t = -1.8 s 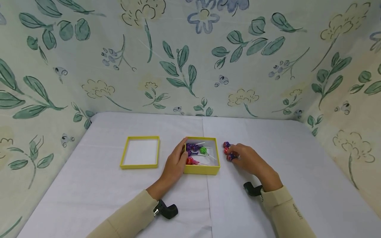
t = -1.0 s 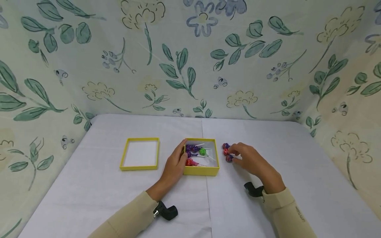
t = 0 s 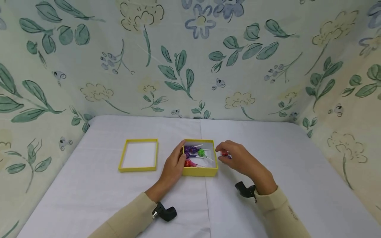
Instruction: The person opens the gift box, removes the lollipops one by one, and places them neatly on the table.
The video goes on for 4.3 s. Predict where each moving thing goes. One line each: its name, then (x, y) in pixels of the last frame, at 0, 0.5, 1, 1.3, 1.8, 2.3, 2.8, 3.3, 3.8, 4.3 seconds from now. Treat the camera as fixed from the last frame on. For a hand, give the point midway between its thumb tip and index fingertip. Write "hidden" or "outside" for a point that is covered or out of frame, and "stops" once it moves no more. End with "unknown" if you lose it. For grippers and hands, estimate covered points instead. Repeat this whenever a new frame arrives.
right hand: (219, 157) (204, 153) (194, 153) (191, 154) (191, 156) stops

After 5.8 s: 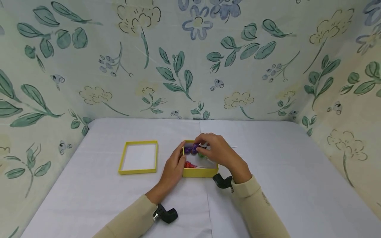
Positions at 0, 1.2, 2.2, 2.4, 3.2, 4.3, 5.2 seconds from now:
purple lollipop: (196, 146) (224, 154) (232, 161) (232, 162) (230, 165) stops
right hand: (198, 148) (224, 156) (232, 165) (232, 165) (231, 168) (232, 167) (224, 160)

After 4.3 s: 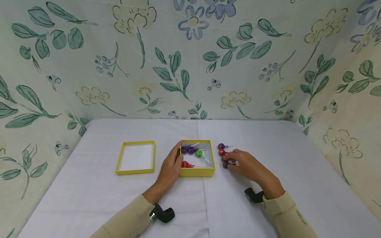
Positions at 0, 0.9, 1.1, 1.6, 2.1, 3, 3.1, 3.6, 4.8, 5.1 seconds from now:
right hand: (228, 166) (220, 159) (217, 156) (200, 155) (190, 154) (187, 152) (187, 152) (186, 153) (188, 157) (188, 157)

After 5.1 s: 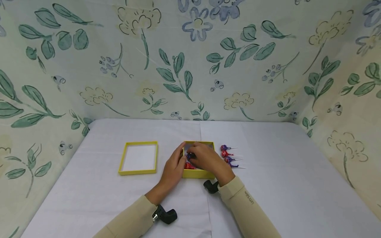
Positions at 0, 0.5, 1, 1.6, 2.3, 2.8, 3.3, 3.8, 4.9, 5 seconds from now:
purple lollipop: (190, 155) (191, 155) (191, 154) (193, 150) (199, 147) (210, 152) (223, 159) (228, 164) (232, 171) (232, 171)
right hand: (191, 158) (191, 158) (191, 156) (194, 153) (200, 150) (212, 155) (224, 162) (229, 167) (233, 175) (234, 175)

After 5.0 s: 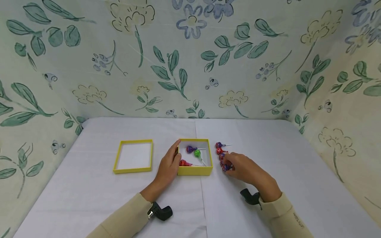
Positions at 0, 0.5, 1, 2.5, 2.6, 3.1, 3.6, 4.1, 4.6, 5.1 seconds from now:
right hand: (228, 171) (228, 173) (228, 172) (229, 171) (229, 170) (228, 169) (223, 167) (212, 162) (197, 159) (186, 158)

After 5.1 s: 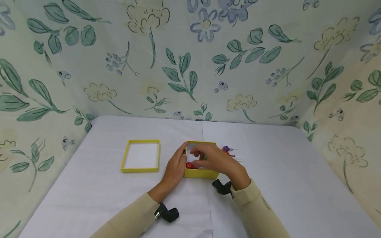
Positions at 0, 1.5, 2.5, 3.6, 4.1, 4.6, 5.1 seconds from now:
red lollipop: (189, 165) (190, 165) (191, 161) (202, 151) (215, 145) (230, 143) (237, 143)
right hand: (195, 160) (193, 167) (195, 163) (204, 154) (218, 148) (234, 145) (240, 146)

